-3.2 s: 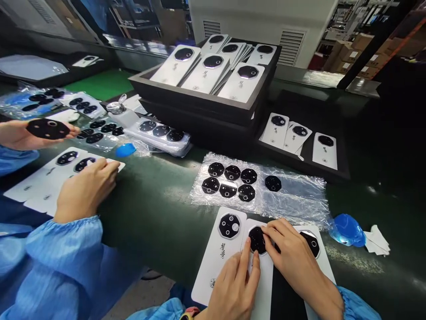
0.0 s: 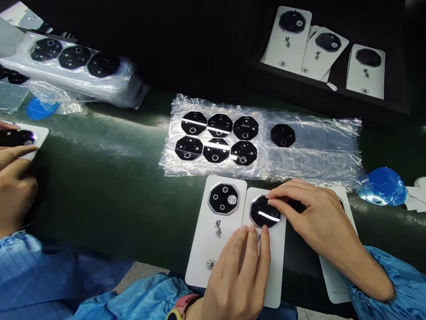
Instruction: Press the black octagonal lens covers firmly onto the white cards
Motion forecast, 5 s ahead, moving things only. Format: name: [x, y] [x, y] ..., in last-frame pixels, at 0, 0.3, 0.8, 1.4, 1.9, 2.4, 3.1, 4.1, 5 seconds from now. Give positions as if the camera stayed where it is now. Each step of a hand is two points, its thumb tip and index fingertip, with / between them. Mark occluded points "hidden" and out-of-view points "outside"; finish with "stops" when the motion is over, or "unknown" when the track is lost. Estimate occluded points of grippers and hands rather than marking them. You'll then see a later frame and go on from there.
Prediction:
white card with calligraphy: [262, 245] [262, 245] [262, 245] [262, 245] [262, 245] [262, 245] [281, 281] hidden hidden
black octagonal lens cover: [265, 212] [265, 212] [265, 212] [264, 212] [266, 213] [267, 215] [298, 264] hidden hidden
left hand: [248, 255]/[264, 229] [250, 255]/[265, 230] [250, 251]/[264, 227] [247, 252]/[263, 228] [250, 257]/[265, 229] [254, 269]/[268, 241] [260, 309]/[279, 276] unknown
right hand: [272, 195]/[263, 201] [273, 192]/[264, 204] [279, 200]/[270, 218] [282, 207]/[266, 208] [300, 223]/[273, 209] [301, 247]/[271, 228] [330, 249]/[324, 262] unknown

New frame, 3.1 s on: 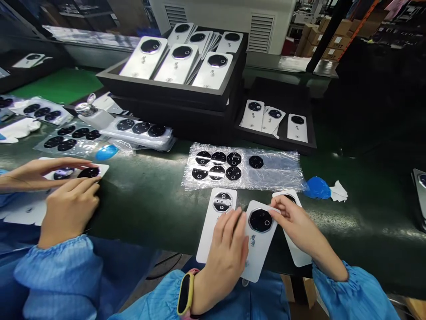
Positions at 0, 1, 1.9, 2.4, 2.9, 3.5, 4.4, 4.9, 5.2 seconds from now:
white card with calligraphy: [257, 242] outside outside [246, 308] [256, 239] [271, 236] [272, 241] stops
white card with calligraphy: [217, 225] [217, 225] [217, 225] [217, 225] [217, 225] [238, 225] [233, 226] stops
black octagonal lens cover: [260, 220] [257, 303] [253, 286] [251, 268] [257, 213] [268, 215] stops
black octagonal lens cover: [256, 162] [256, 162] [256, 162] [256, 162] [256, 162] [256, 162] [244, 207] stops
left hand: [241, 233]/[246, 213] [242, 280]/[223, 309] [237, 252]/[217, 285] [243, 238]/[222, 273] [230, 246]/[243, 236] [258, 252]/[268, 241] [227, 208]/[227, 216] [235, 210]/[226, 222] [233, 211]/[230, 222]
right hand: [270, 206]/[268, 213] [241, 267]/[253, 287] [273, 269]/[251, 256] [256, 258]/[242, 247] [267, 204]/[261, 196] [256, 165]/[255, 155] [253, 209]/[233, 192] [247, 209]/[236, 194] [244, 197]/[244, 203]

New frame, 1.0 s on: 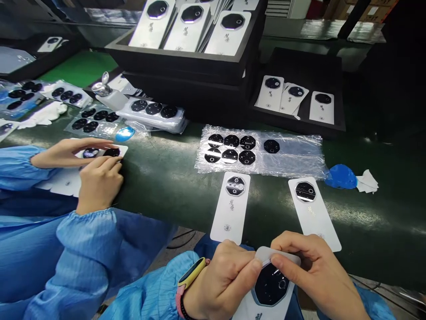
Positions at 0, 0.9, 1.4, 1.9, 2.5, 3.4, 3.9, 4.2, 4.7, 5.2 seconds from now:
white card with calligraphy: [266, 307] [261, 299] [260, 286] [269, 224] [284, 223] [286, 227] stops
white card with calligraphy: [231, 207] [231, 207] [231, 207] [231, 207] [250, 209] stops
black octagonal lens cover: [272, 284] [267, 267] [265, 250] [271, 199] [283, 201] stops
black octagonal lens cover: [272, 147] [272, 147] [272, 147] [272, 147] [271, 146] [259, 192] [256, 194] stops
left hand: [261, 263]/[240, 286] [256, 235]/[233, 263] [261, 221]/[238, 253] [244, 228]/[258, 219] [272, 237]/[283, 227] [243, 190]/[241, 199] [251, 193]/[241, 205] [248, 194]/[244, 205] [243, 210]/[250, 201] [244, 210]/[250, 201]
right hand: [259, 250]/[271, 270] [295, 256]/[268, 240] [274, 242]/[257, 230] [285, 189]/[277, 182] [272, 149]/[271, 138] [270, 194]/[249, 174] [264, 193]/[253, 177] [261, 180]/[260, 187] [257, 177]/[254, 183] [257, 178]/[253, 183]

